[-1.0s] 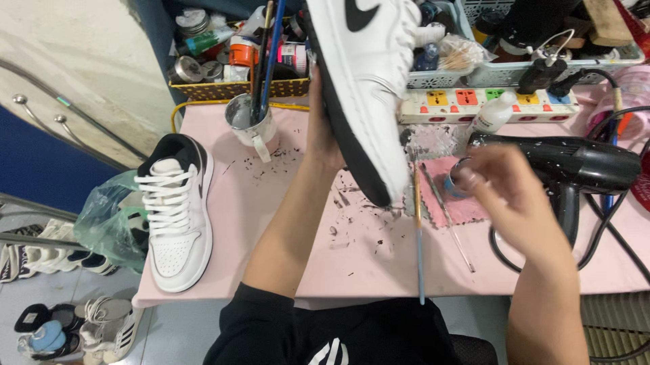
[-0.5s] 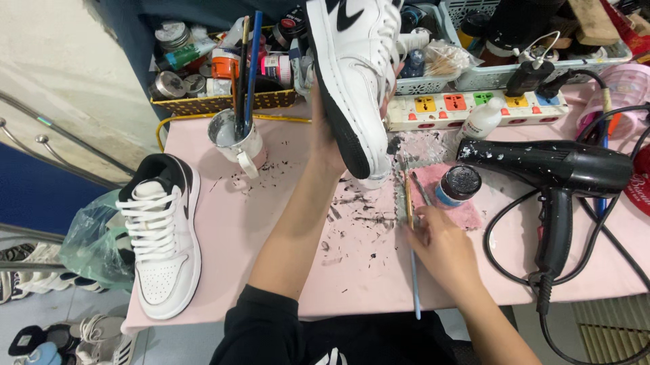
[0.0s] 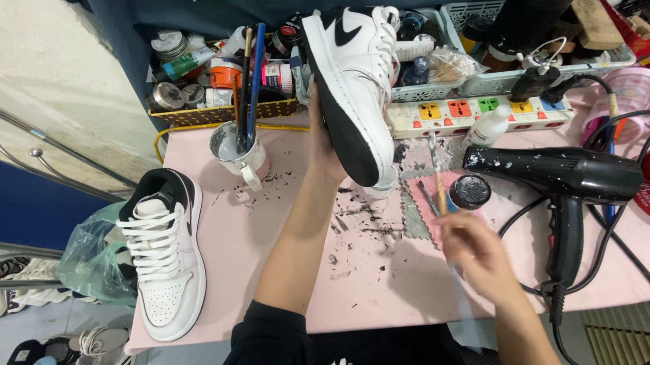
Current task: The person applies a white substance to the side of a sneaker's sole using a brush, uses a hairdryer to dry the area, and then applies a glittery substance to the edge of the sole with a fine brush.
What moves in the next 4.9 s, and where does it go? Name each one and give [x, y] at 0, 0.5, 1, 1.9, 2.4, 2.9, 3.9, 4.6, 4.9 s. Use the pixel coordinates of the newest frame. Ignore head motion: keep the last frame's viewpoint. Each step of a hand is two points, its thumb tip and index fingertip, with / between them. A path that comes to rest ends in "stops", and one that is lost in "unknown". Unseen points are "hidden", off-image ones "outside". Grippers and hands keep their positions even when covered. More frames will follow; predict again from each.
white and black sneaker: [352, 89] [361, 93] [361, 96] [366, 95] [369, 92] [376, 97] [379, 106] [384, 105] [385, 106]
paintbrush with wood and light blue handle: [447, 225] [507, 174] [514, 166] [439, 137] [440, 152] [474, 149] [563, 204] [559, 243] [556, 240]
left hand: [313, 83]/[368, 73] [317, 81]/[363, 74] [315, 82]/[356, 76] [319, 78]/[356, 78] [318, 82]/[364, 80] [321, 80]/[364, 80] [326, 81]/[368, 84] [331, 83]/[370, 88] [332, 83]/[373, 87]
right hand: [450, 242]/[441, 224] [511, 193]/[519, 138] [486, 149]/[486, 143] [403, 170]/[405, 174] [402, 177]/[409, 183] [437, 159]/[432, 170] [547, 211]/[542, 217] [552, 243]/[548, 245] [552, 255]/[550, 244]

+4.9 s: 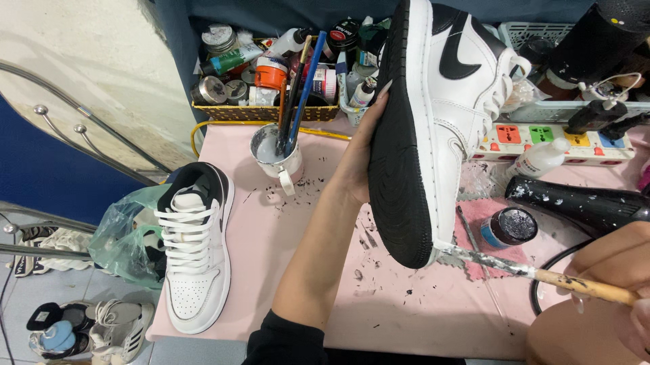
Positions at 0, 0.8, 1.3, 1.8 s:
right hand: [593, 304]/[591, 292] [602, 284]/[590, 285] [590, 292]/[590, 289] [593, 296]/[587, 303]

